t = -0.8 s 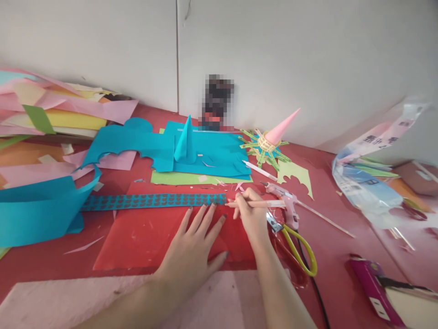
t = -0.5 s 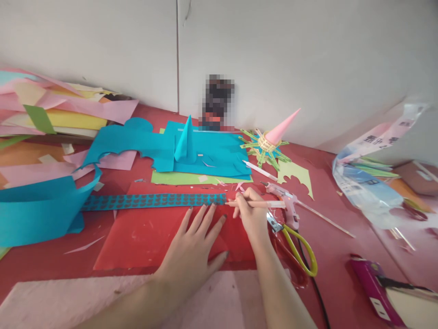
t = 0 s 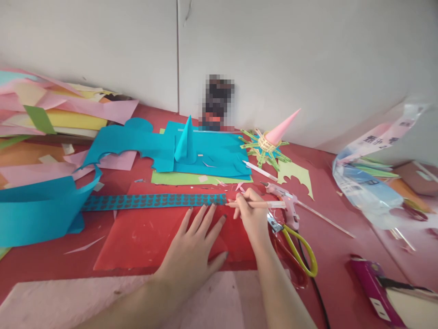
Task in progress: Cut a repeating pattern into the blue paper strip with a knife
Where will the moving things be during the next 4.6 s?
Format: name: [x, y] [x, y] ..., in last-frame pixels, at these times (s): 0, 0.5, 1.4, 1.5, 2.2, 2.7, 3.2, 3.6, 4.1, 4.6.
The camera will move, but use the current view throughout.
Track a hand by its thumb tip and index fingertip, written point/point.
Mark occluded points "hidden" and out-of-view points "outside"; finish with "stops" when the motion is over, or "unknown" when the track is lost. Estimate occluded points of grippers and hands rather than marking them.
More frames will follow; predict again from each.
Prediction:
pink craft knife: [256, 204] [257, 204] [256, 203] [257, 203] [254, 210] [250, 210] [251, 196] [236, 185] [234, 189] [234, 189]
blue patterned paper strip: [155, 201] [155, 201] [155, 201] [155, 201] [155, 201] [155, 201] [155, 201] [171, 191] [180, 196] [180, 190]
left hand: [227, 251]/[225, 219] [225, 249]/[225, 218] [225, 250]/[225, 219] [225, 249]/[225, 218] [228, 252]/[229, 225] [229, 253]/[230, 228] [218, 230]/[213, 206] [211, 223]/[203, 198] [220, 233]/[213, 204] [209, 219]/[205, 198]
right hand: [239, 194]/[244, 208] [240, 192]/[244, 206] [240, 192]/[244, 207] [240, 192]/[245, 206] [245, 190]/[239, 192] [233, 199]/[235, 194] [244, 194]/[246, 186] [244, 193]/[251, 177] [232, 200]/[227, 203] [233, 202]/[232, 187]

